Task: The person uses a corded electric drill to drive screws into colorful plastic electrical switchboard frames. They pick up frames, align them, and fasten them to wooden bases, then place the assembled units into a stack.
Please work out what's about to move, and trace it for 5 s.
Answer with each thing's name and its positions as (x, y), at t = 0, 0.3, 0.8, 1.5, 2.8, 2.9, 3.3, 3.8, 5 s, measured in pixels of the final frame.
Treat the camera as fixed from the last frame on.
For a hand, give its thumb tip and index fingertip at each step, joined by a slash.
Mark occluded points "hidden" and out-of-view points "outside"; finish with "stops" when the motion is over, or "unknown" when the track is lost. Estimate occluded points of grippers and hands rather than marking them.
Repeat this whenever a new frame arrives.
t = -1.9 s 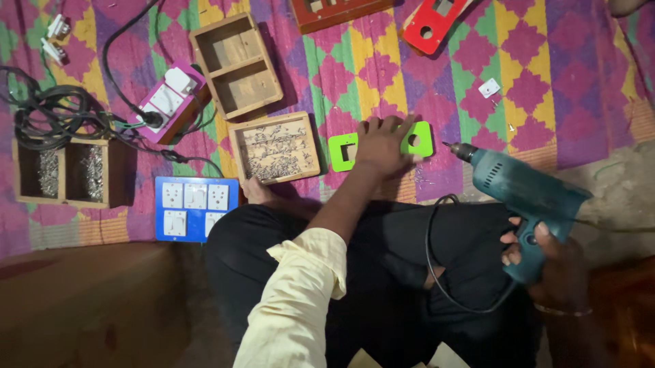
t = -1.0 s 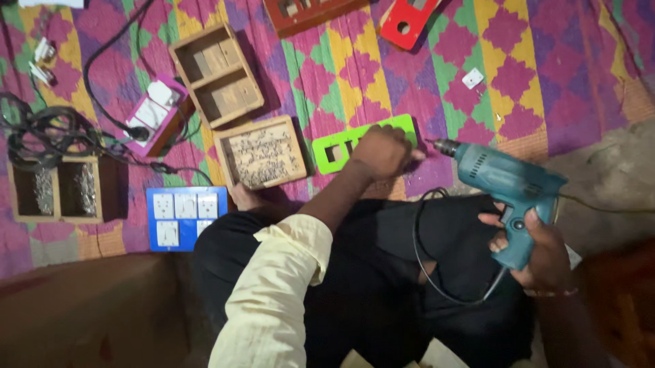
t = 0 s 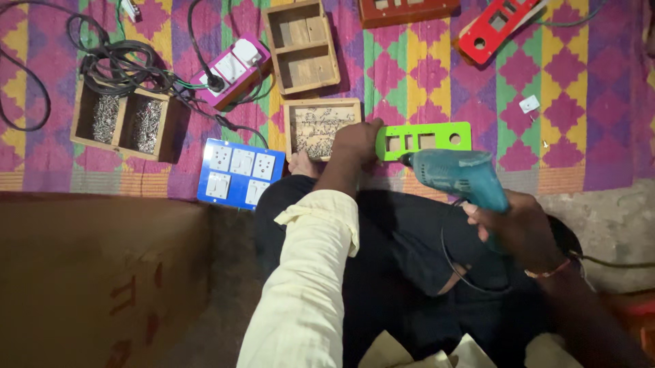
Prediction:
teal corded electric drill: (463, 177) (464, 175) (462, 174) (452, 164) (498, 189) (498, 190) (512, 193) (475, 158) (454, 139)
left hand: (374, 156)/(378, 129) (381, 151)/(380, 126) (381, 149)/(379, 126) (380, 161)/(381, 125) (402, 160)/(404, 145) (403, 160)/(403, 152) (412, 173)/(406, 167) (380, 155)/(387, 128) (382, 158)/(387, 129)
right hand: (470, 209)/(473, 218) (477, 213)/(479, 219) (476, 212)/(478, 219) (457, 193)/(476, 207) (504, 221)/(498, 218) (503, 222)/(499, 219) (515, 224)/(511, 220) (483, 191)/(481, 195) (458, 169)/(460, 178)

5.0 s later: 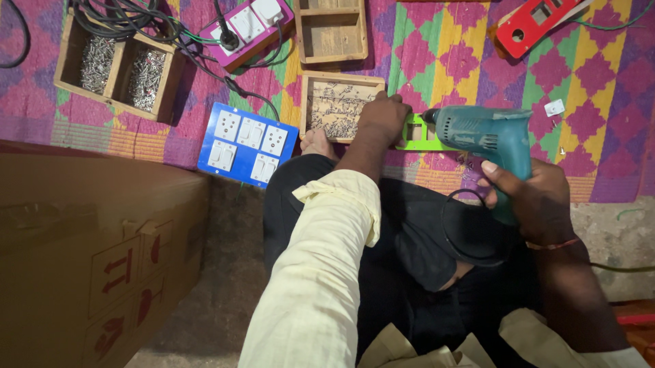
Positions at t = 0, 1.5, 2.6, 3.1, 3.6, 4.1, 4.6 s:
teal corded electric drill: (488, 134) (485, 107) (542, 200) (550, 244) (536, 244) (533, 243) (530, 240)
green-faced switchboard box with orange sides: (432, 133) (443, 134) stops
left hand: (397, 145)/(406, 115) (396, 139)/(405, 116) (415, 109)/(416, 109) (416, 116)/(426, 112) (416, 125)/(427, 110) (414, 125)/(411, 117) (419, 122)/(427, 110)
right hand: (489, 166)/(487, 176) (483, 141)/(497, 153) (545, 234)/(532, 226) (560, 285)/(538, 269) (549, 281)/(529, 267) (545, 279)/(529, 264) (543, 275)/(521, 263)

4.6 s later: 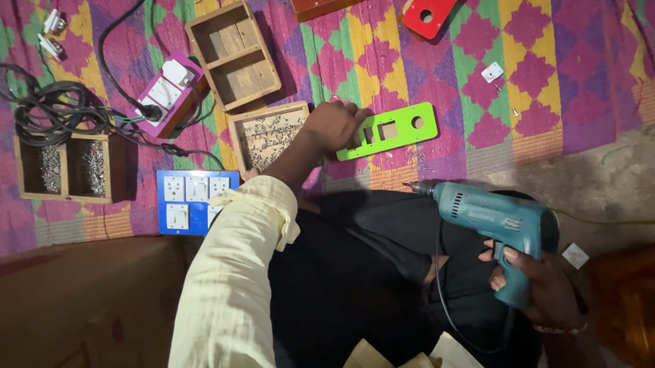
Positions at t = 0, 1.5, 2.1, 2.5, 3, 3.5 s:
green-faced switchboard box with orange sides: (386, 131) (385, 131) (381, 133) (381, 149) (394, 127) (448, 104)
left hand: (356, 128)/(362, 113) (363, 160)/(363, 135) (348, 168)/(348, 122) (351, 171)/(353, 132) (346, 134)/(357, 118) (378, 94)/(383, 85)
right hand: (511, 251)/(491, 242) (506, 249)/(487, 241) (504, 249)/(485, 241) (503, 248)/(486, 239) (498, 244)/(482, 237) (496, 243)/(481, 236)

